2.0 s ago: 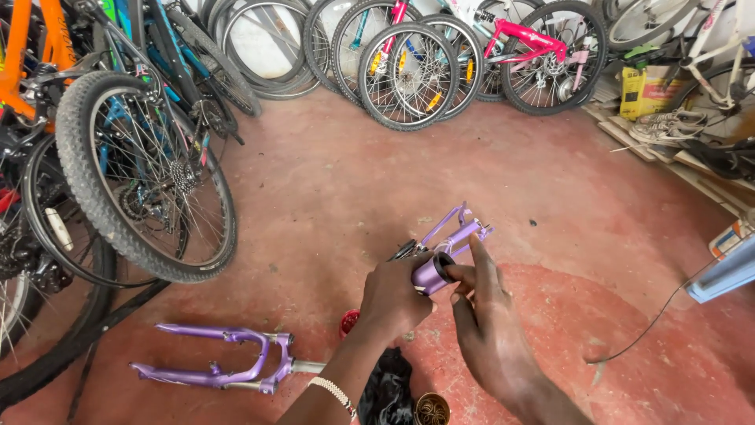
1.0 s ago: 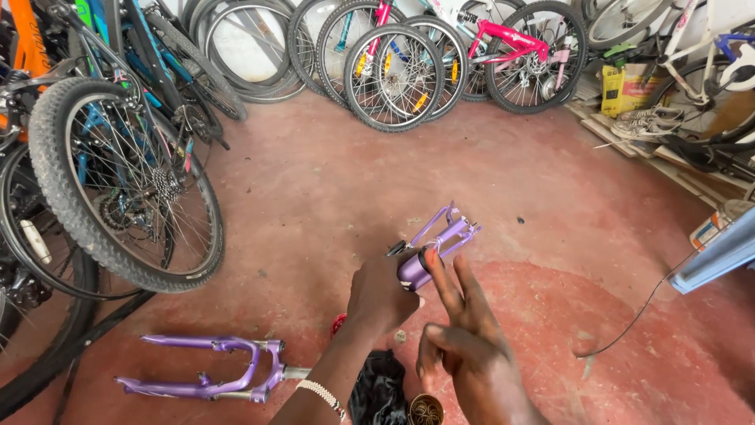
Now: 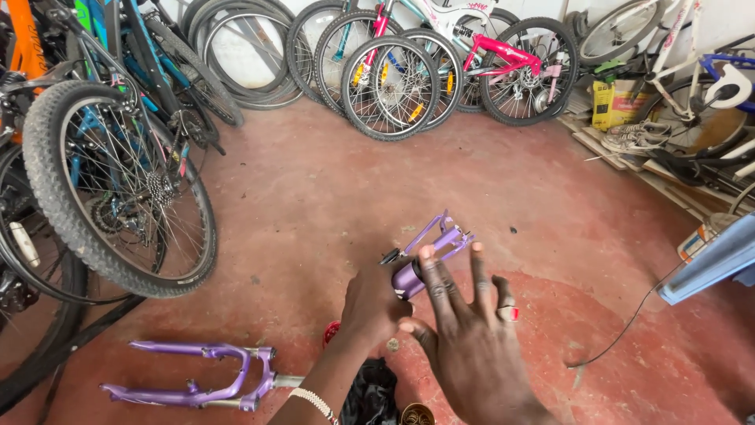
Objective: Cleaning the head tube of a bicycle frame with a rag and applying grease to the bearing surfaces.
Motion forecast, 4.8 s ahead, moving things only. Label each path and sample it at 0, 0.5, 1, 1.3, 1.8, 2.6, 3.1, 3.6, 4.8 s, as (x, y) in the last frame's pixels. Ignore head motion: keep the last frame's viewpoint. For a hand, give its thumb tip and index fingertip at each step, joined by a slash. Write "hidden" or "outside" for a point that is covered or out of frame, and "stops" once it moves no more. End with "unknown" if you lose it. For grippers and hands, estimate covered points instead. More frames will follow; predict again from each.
purple bicycle frame: (434, 248) (429, 252) (424, 259) (423, 257) (417, 263) (414, 263) (421, 259) stops
left hand: (392, 311)/(417, 274) (393, 300)/(408, 281) (390, 308)/(410, 275) (390, 307)/(409, 275) (395, 305)/(407, 282) (395, 309)/(412, 277) (400, 309)/(406, 286) (405, 310)/(412, 271) (400, 311)/(419, 269)
right hand: (402, 327)/(430, 260) (416, 330)/(416, 270) (427, 314)/(416, 277) (426, 314)/(417, 269) (417, 304)/(421, 256) (424, 328)/(428, 232) (451, 339)/(427, 271) (478, 320)/(430, 279) (455, 302)/(450, 266)

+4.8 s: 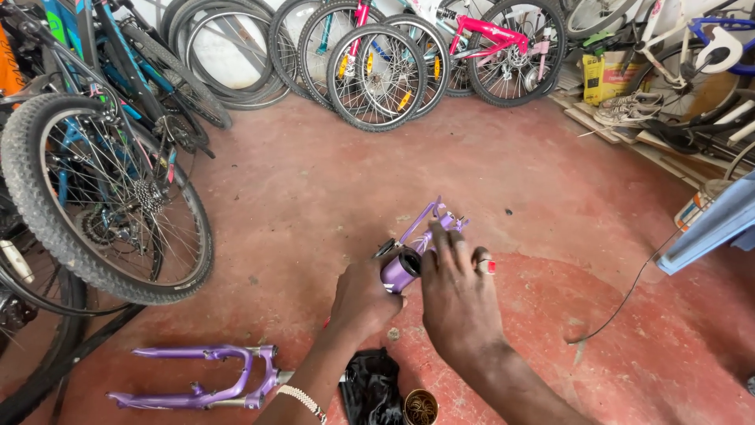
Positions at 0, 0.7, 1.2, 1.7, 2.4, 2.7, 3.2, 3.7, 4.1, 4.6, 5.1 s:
purple bicycle frame: (413, 250) (414, 250) (425, 249) (438, 249) (429, 258) (417, 257) (405, 267) (392, 275) stops
small gold jar of bearings: (420, 407) (420, 407) (420, 407) (420, 407) (420, 407) (420, 407) (426, 392) (437, 377) (437, 378) (437, 377) (436, 371)
gold jar lid: hidden hidden hidden hidden hidden hidden hidden (415, 402) (415, 401) (443, 359) (436, 363)
left hand: (388, 300)/(406, 258) (386, 296)/(404, 257) (443, 299)/(443, 277) (480, 307)/(445, 270) (450, 332)/(414, 286) (417, 337)/(397, 293) (404, 378)/(380, 356) (383, 367)/(383, 369) (406, 377)/(405, 389) (417, 350)/(421, 357) (431, 365)/(427, 360)
right hand: (442, 288)/(435, 253) (452, 301)/(420, 260) (440, 280)/(475, 257) (458, 254)/(483, 249) (425, 303)/(438, 286) (423, 362)/(425, 338) (415, 406)/(429, 378) (429, 397)/(457, 362) (427, 399)/(425, 405) (423, 361)/(449, 346) (430, 376)/(445, 351)

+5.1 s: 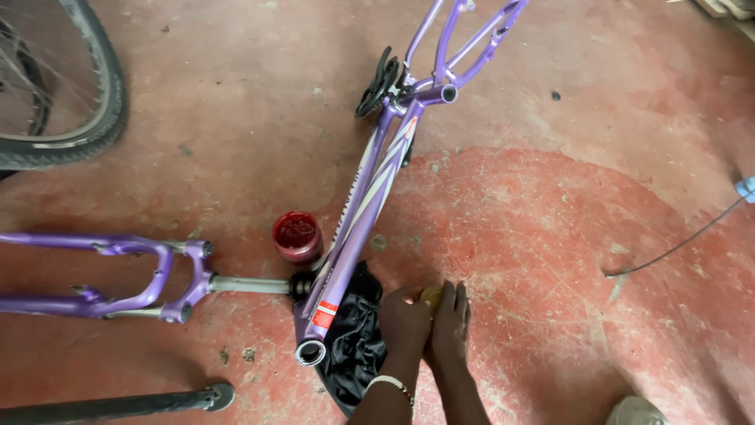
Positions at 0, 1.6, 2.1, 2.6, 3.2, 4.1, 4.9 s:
purple bicycle frame: (387, 165) (387, 165) (387, 165) (387, 165) (364, 184) hidden hidden
purple suspension fork: (139, 279) (139, 279) (139, 279) (139, 279) (126, 284) (20, 286) outside
black rag: (354, 342) hidden hidden outside outside hidden hidden
small gold jar of bearings: (429, 303) (442, 328) stops
gold jar lid: (432, 295) (445, 320) stops
black headset top cap with bolt: hidden hidden hidden hidden (297, 301) outside hidden
black headset rings and spacers: (300, 286) (300, 286) (300, 286) (300, 286) (295, 296) (181, 49) (240, 197)
left hand: (427, 305)/(421, 295) (320, 402)/(321, 399) unknown

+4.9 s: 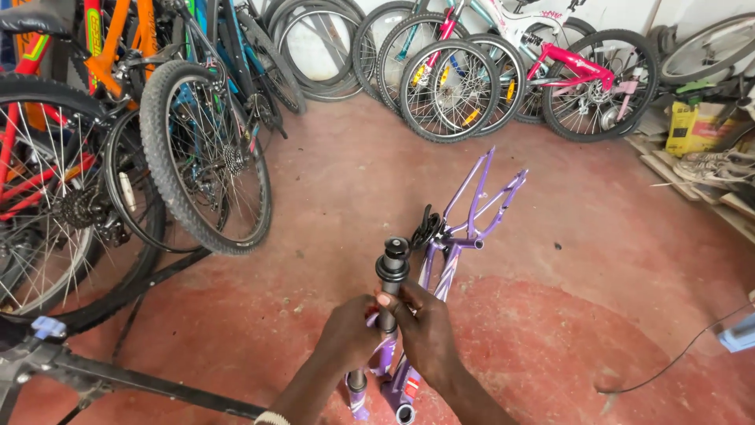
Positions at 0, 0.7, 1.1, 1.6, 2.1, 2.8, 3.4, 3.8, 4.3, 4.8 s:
purple suspension fork: (377, 336) (328, 320) (317, 330) (321, 335) (331, 330) (337, 327) stops
black headset top cap with bolt: (396, 246) (358, 233) (354, 234) (357, 226) (366, 224) (368, 232) (369, 227) (373, 234) (370, 236) (381, 225)
black headset rings and spacers: (393, 267) (371, 254) (375, 256) (378, 255) (379, 251) (380, 255) (384, 257) (389, 254) (385, 258) (381, 254)
left hand: (385, 325)/(383, 319) (362, 263)/(370, 244) (363, 262)/(372, 248) (373, 262)/(378, 245) (375, 259)/(381, 247) (379, 262)/(387, 243) (383, 264)/(390, 247) (385, 263)/(393, 242) (385, 272)/(389, 246) (384, 262)/(380, 246)
right hand: (383, 301)/(377, 291) (372, 234)/(370, 222) (357, 232)/(359, 230) (349, 231)/(362, 211) (371, 233)/(362, 215) (361, 237)/(376, 234) (362, 239)/(365, 217) (389, 233)/(369, 229) (365, 250)/(355, 230) (372, 227)/(365, 215)

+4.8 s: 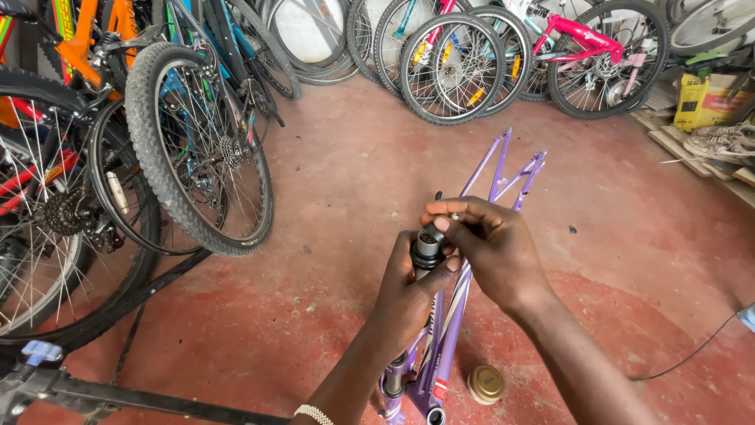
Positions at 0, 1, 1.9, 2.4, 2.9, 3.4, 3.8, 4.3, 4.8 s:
purple suspension fork: (410, 352) (397, 335) (393, 352) (384, 328) (379, 325) (381, 328) (380, 335) (395, 330) (426, 326)
black headset top cap with bolt: (451, 222) (411, 313) hidden hidden hidden (423, 271) (441, 291) (459, 309) hidden
black headset rings and spacers: (427, 250) (400, 241) (405, 237) (411, 192) (363, 225) (365, 245) (379, 251) (443, 297) outside
left hand: (452, 265)/(443, 245) (399, 227)/(408, 212) (452, 245)/(429, 247) (457, 220)/(442, 212) (412, 231)/(397, 221) (435, 244)/(411, 219) (430, 266)/(413, 213) (429, 288)/(420, 280) (456, 304)/(453, 305)
right hand: (439, 225)/(428, 210) (411, 279)/(403, 298) (393, 340)/(405, 328) (392, 297)/(392, 314) (386, 280)/(399, 279) (414, 248)/(406, 252) (391, 243)/(394, 240) (451, 284)/(445, 289) outside

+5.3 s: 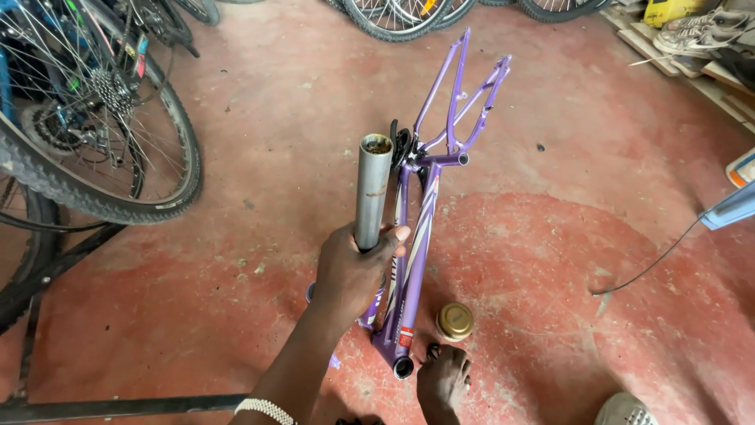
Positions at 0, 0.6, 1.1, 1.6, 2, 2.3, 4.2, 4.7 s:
purple bicycle frame: (422, 207) (412, 194) (413, 170) (448, 127) (471, 103) (477, 88) (498, 154) (511, 107)
purple suspension fork: (363, 266) (325, 270) (315, 280) (372, 276) (395, 247) (406, 247) (400, 270) (379, 263)
black headset rings and spacers: (434, 351) (424, 345) (408, 336) hidden hidden hidden hidden hidden
left hand: (400, 236)/(396, 242) (344, 239)/(333, 239) (335, 254)/(291, 249) (352, 251)/(361, 242) (390, 238)/(404, 237) (422, 211)/(434, 225) (350, 233)/(399, 255) (361, 225)/(388, 244)
right hand: (429, 364)/(437, 354) (400, 307)/(402, 299) (430, 229)/(416, 239) (480, 104)/(458, 109) (516, 40)/(479, 63) (517, 37)/(480, 58) (493, 136)/(490, 135) (505, 90)/(505, 85)

